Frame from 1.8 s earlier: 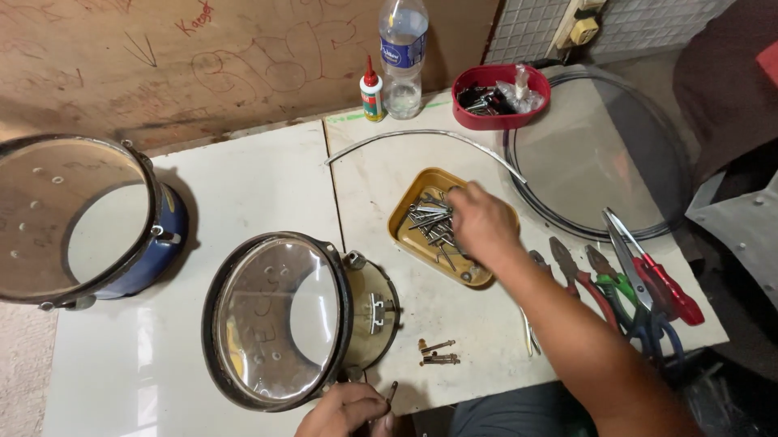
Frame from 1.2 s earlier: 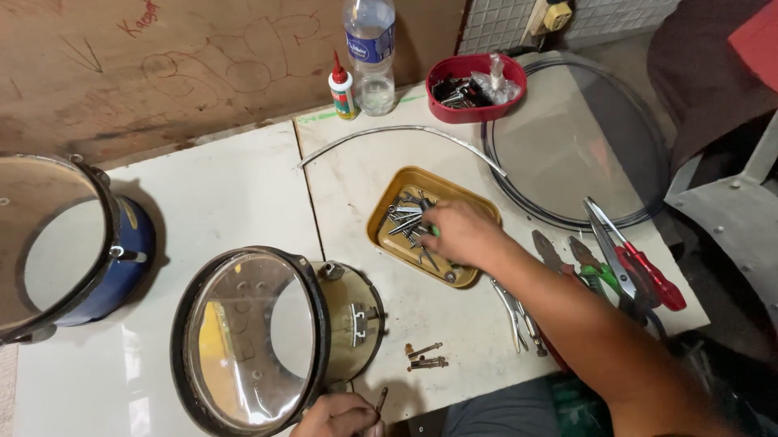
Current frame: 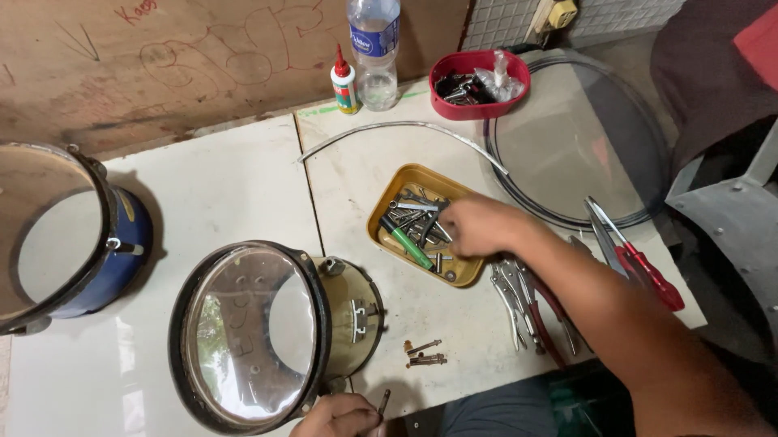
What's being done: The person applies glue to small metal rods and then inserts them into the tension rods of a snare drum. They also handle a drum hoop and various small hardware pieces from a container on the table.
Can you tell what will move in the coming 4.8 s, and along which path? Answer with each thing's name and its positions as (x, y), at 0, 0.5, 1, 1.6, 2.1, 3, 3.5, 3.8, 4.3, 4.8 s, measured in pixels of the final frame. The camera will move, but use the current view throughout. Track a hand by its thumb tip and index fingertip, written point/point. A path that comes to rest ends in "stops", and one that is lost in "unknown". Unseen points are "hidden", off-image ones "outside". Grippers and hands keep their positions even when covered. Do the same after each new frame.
rusty tension rod: (383, 402) (388, 399) (388, 396) (385, 403) (384, 411) (385, 425) (379, 434) (383, 433) (377, 430) outside
left hand: (386, 433)/(379, 415) (390, 414)/(388, 413) (389, 417)/(390, 412) (387, 420)/(389, 417) (383, 427)/(387, 422) (383, 435)/outside outside outside outside outside
right hand: (459, 250)/(463, 243) (467, 250)/(463, 242) (465, 254)/(465, 248) (458, 260)/(453, 241) (458, 256)/(462, 248) (456, 256)/(461, 247) (467, 332)/(459, 341) (466, 346)/(462, 335) (464, 244)/(459, 229) (467, 248)/(471, 245)

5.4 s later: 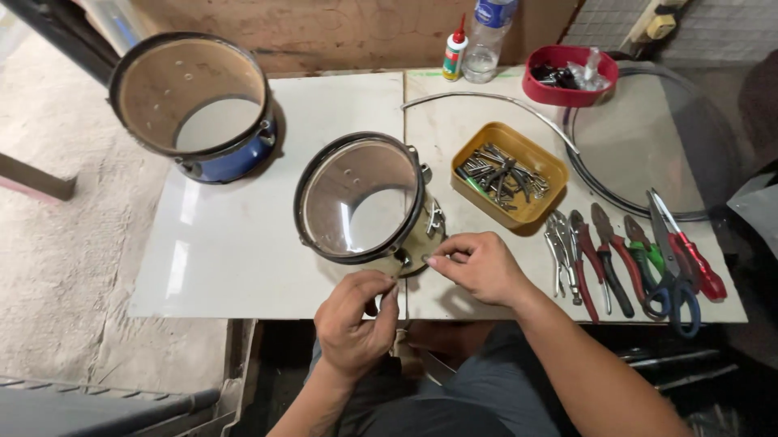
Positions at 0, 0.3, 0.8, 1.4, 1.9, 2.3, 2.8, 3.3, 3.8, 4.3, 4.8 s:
rusty tension rod: (396, 274) (368, 276) (377, 263) (310, 278) (326, 298) (359, 309) (393, 314) (380, 266) (382, 251) (386, 252) hidden
small silver washer: (425, 257) (398, 252) (400, 248) hidden hidden hidden (431, 271) (401, 241) stops
left hand: (392, 285)/(390, 284) (364, 284)/(361, 283) (374, 265)/(373, 264) (301, 284)/(296, 286) (318, 303)/(312, 307) (350, 313)/(345, 315) (386, 320)/(384, 322) (370, 271)/(370, 269) (381, 251)/(381, 247) (387, 248)/(387, 246) (400, 241)/(397, 237)
right hand: (429, 259)/(431, 259) (401, 251)/(403, 255) (402, 250)/(403, 250) (418, 349)/(415, 340) (446, 322)/(438, 332) (461, 347)/(448, 331) (437, 275)/(436, 269) (406, 240)/(407, 238) (411, 248)/(399, 238) (433, 247)/(422, 233) (503, 258)/(504, 248)

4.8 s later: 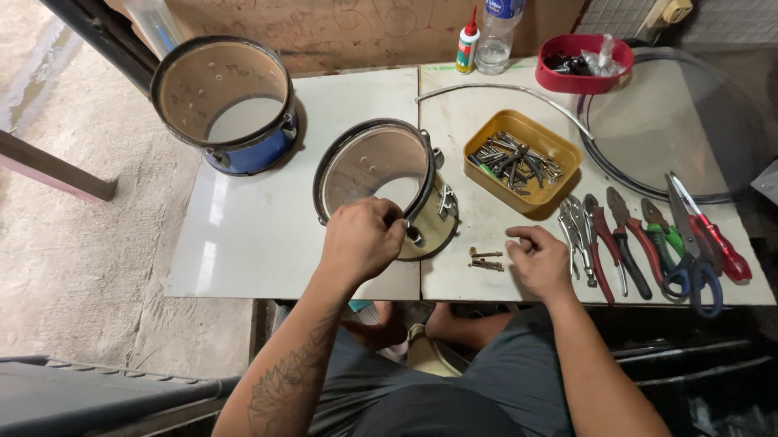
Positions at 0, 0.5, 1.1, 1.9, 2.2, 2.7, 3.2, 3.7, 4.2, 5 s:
left hand: (402, 222)/(400, 220) (401, 220)/(389, 229) (399, 219)/(387, 234) (387, 211)/(371, 219) (396, 238)/(405, 222) (397, 219)/(394, 216) (395, 219)/(393, 217) (397, 222)/(394, 218) (390, 227)/(394, 217) (395, 225)/(402, 223)
right hand: (508, 245)/(509, 234) (526, 253)/(526, 245) (526, 251)/(526, 246) (433, 237)/(436, 230) (428, 239)/(429, 231) (421, 244)/(429, 230) (412, 235)/(414, 231) stops

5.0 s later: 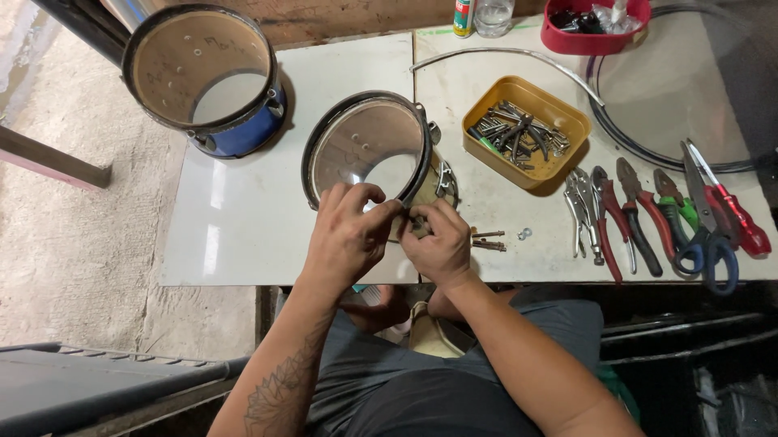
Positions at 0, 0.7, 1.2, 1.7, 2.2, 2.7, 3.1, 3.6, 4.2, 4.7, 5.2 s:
rusty tension rod: hidden hidden hidden hidden (388, 211) (362, 202) (390, 210) (405, 216) stops
small silver washer: hidden hidden (398, 211) (396, 211) (394, 212) (398, 216) (501, 219) (515, 226) (518, 213) (524, 217) hidden
left hand: (389, 210)/(397, 207) (387, 206)/(389, 211) (376, 211)/(377, 212) (375, 211)/(378, 210) (378, 213)/(374, 209) (349, 205)/(348, 203) (376, 211)/(378, 207) (386, 210)/(396, 211) (369, 213)/(368, 199) (379, 221)/(375, 203) (375, 216)/(375, 205)
right hand: (412, 221)/(412, 215) (409, 218)/(411, 210) (401, 217)/(403, 204) (398, 216)/(401, 206) (396, 217)/(401, 205) (407, 227)/(404, 220) (503, 224)/(506, 221) (521, 231)/(521, 227) (520, 216)/(524, 213) (527, 225)/(530, 219) (527, 217)/(530, 209)

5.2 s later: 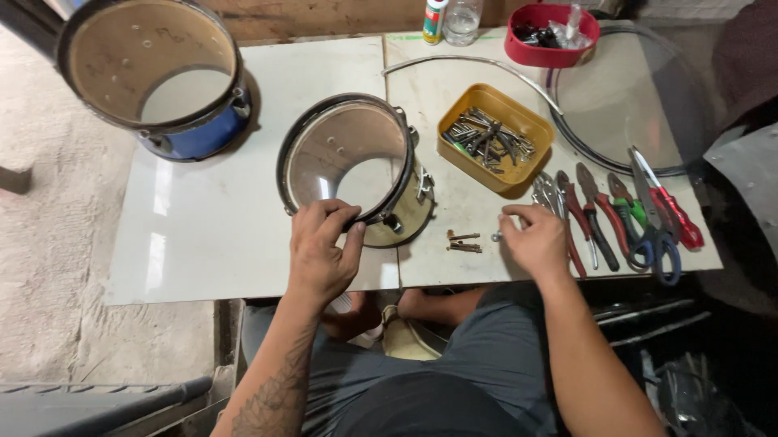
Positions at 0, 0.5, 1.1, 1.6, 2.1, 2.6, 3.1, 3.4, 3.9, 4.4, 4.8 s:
right hand: (502, 219)/(504, 211) (382, 226)/(391, 219) (390, 227)/(394, 220) stops

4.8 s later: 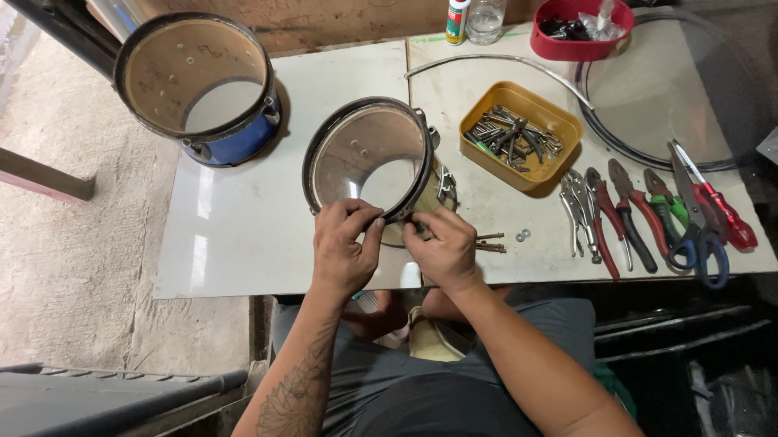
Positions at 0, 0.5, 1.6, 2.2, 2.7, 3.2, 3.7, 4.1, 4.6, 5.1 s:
left hand: (379, 217)/(382, 214) (379, 216)/(382, 213) (357, 215)/(345, 196) (312, 229)/(295, 220) (317, 243)/(297, 228) unknown
right hand: (409, 225)/(412, 220) (410, 222)/(413, 218) (424, 227)/(439, 220) (527, 232)/(534, 227) (521, 231)/(525, 227) (517, 236)/(520, 233) (515, 240)/(516, 238) (514, 239)/(517, 234) (523, 233)/(523, 228) (523, 231)/(525, 229)

